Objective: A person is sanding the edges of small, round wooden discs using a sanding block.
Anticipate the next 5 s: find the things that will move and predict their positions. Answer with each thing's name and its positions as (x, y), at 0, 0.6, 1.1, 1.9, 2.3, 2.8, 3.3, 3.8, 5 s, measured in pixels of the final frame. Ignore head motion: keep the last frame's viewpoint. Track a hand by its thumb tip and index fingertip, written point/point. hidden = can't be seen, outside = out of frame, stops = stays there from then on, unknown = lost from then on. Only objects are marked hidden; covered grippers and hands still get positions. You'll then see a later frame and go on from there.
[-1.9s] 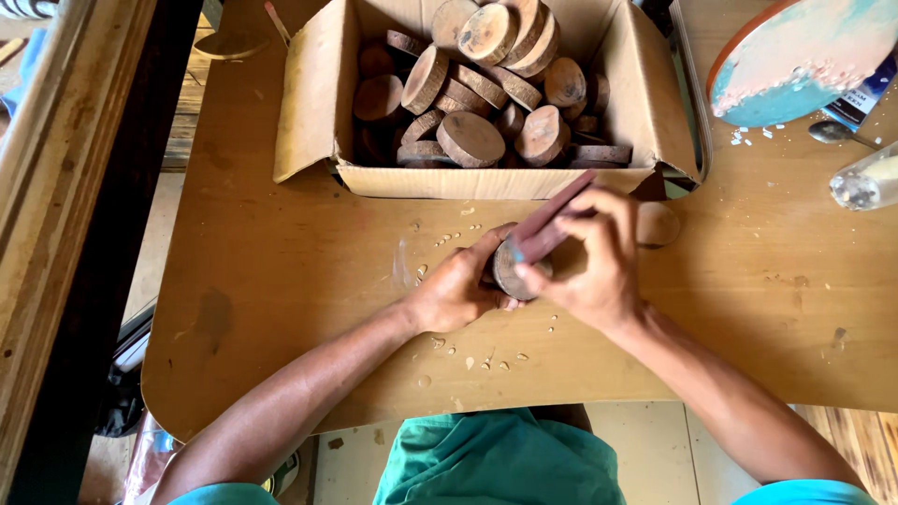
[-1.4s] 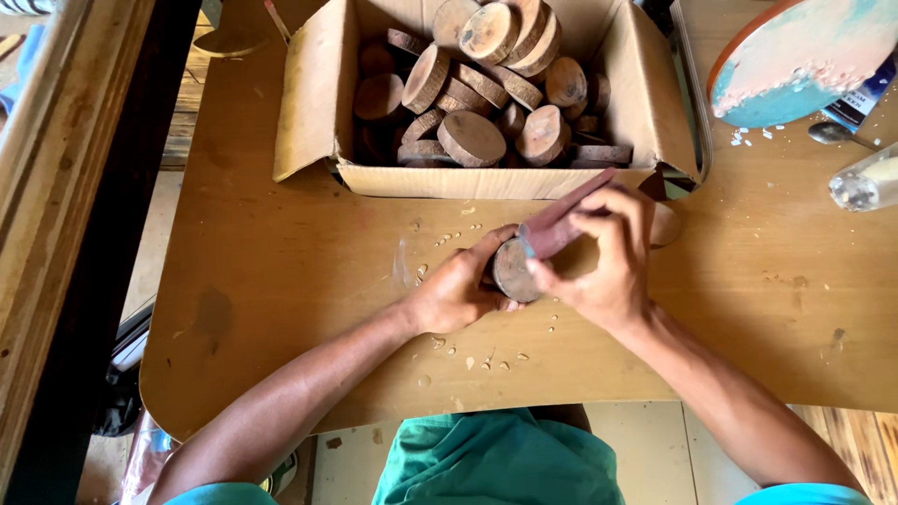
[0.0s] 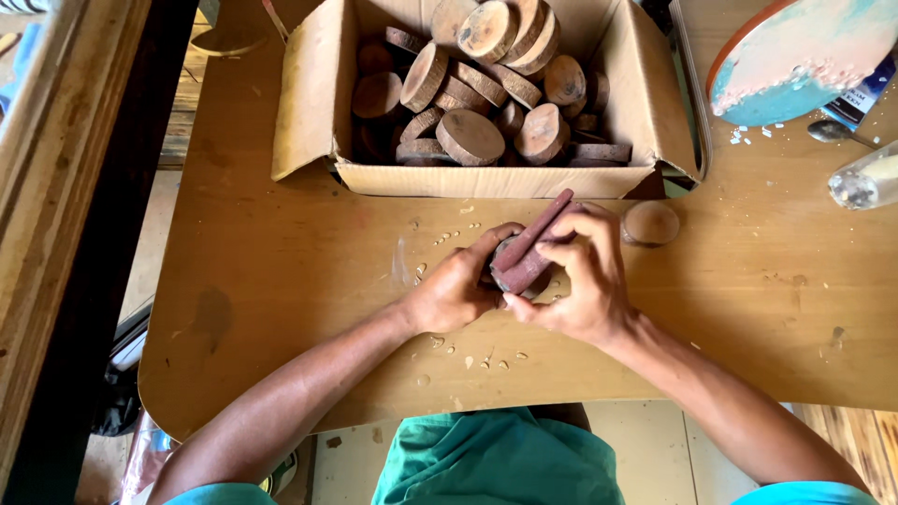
round wooden disc: (519, 267) (520, 267) (515, 265) (515, 264) (516, 262) (517, 265) (516, 263) (506, 250) (515, 256)
maroon sandpaper block: (533, 244) (562, 212) (553, 223) (556, 218) (560, 213) (543, 231) (527, 242) (542, 232) (533, 238)
left hand: (516, 302)/(531, 229) (518, 300)/(532, 229) (513, 298)/(527, 227) (516, 297)/(529, 228) (518, 295)/(531, 224) (512, 299)/(525, 227) (514, 293)/(530, 223) (511, 296)/(513, 212) (516, 310)/(514, 219)
right hand: (511, 291)/(545, 249) (531, 252)/(575, 216) (523, 264)/(564, 226) (527, 260)/(568, 220) (528, 254)/(571, 215) (513, 279)/(550, 234) (502, 291)/(537, 243) (518, 282)/(554, 229) (510, 292)/(542, 236)

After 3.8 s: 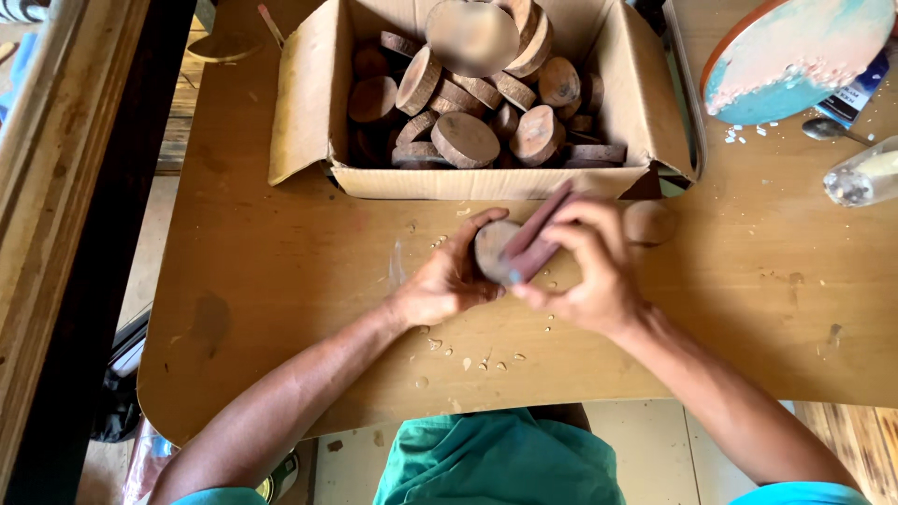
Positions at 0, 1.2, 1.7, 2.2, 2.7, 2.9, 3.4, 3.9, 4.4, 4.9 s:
round wooden disc: (502, 252) (511, 259) (513, 271) stops
left hand: (507, 299)/(508, 215) (512, 312)/(509, 222) (511, 313)/(517, 231) (513, 312)/(528, 230) (511, 317)/(527, 238) (511, 315)/(529, 237) (512, 313)/(528, 233) (511, 318)/(526, 238) (512, 317)/(525, 236) (509, 315)/(521, 233)
right hand: (514, 285)/(549, 232) (506, 294)/(536, 238) (507, 293)/(537, 239) (500, 294)/(533, 243) (520, 275)/(553, 227) (520, 279)/(555, 235) (515, 286)/(547, 243) (515, 277)/(551, 235) (524, 270)/(556, 223) (521, 269)/(534, 215)

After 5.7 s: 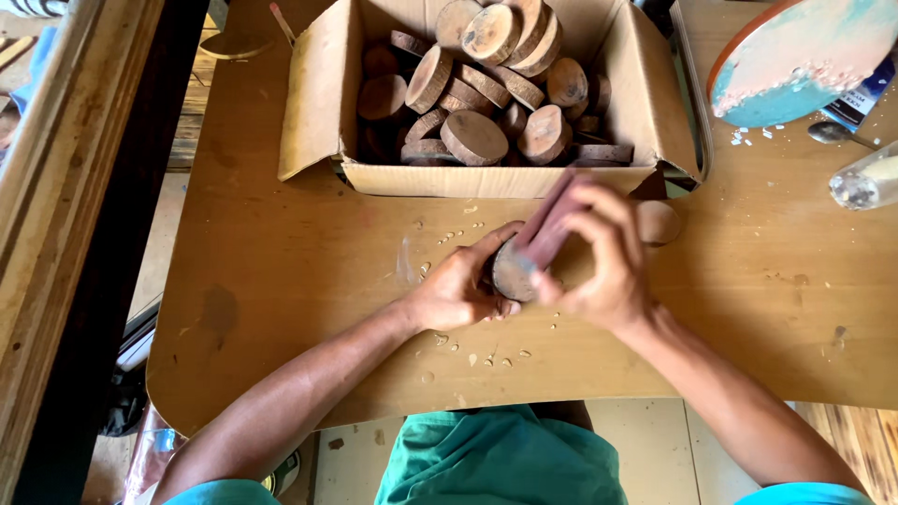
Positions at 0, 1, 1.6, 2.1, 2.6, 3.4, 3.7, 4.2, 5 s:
maroon sandpaper block: (551, 222) (550, 231) (537, 253) (543, 246) (566, 214) (565, 212) (528, 253) (551, 223) (553, 219)
right hand: (531, 274)/(565, 220) (534, 288)/(557, 230) (530, 311)/(541, 258) (526, 305)/(543, 250) (538, 259)/(572, 210) (537, 259)/(576, 209) (511, 314)/(533, 250) (528, 276)/(558, 221) (527, 271)/(558, 218)

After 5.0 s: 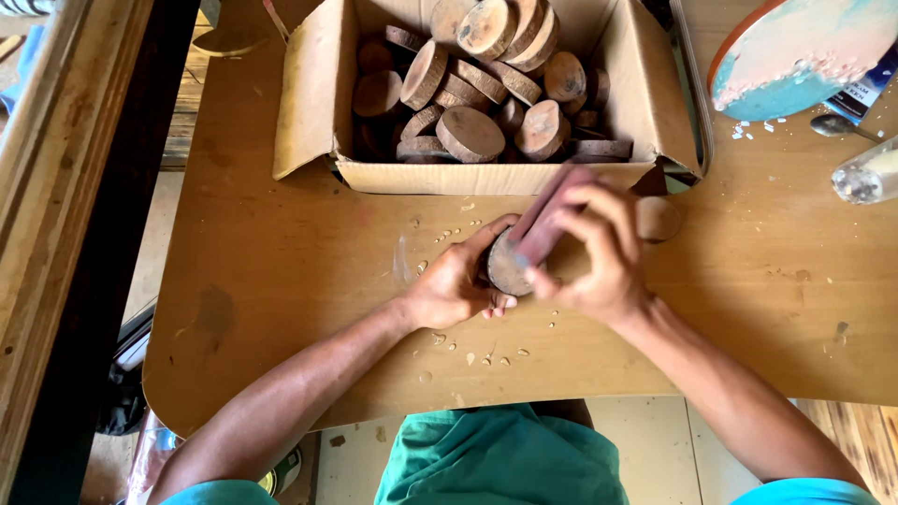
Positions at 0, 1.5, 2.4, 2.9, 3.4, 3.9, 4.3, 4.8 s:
maroon sandpaper block: (551, 216) (535, 237) (526, 248) (540, 220) (558, 202) (555, 210) (568, 212) (558, 220)
right hand: (525, 269)/(557, 216) (512, 290)/(539, 235) (510, 305)/(530, 249) (519, 273)/(549, 216) (528, 251)/(566, 198) (530, 266)/(562, 211) (541, 262)/(574, 207) (533, 270)/(565, 214)

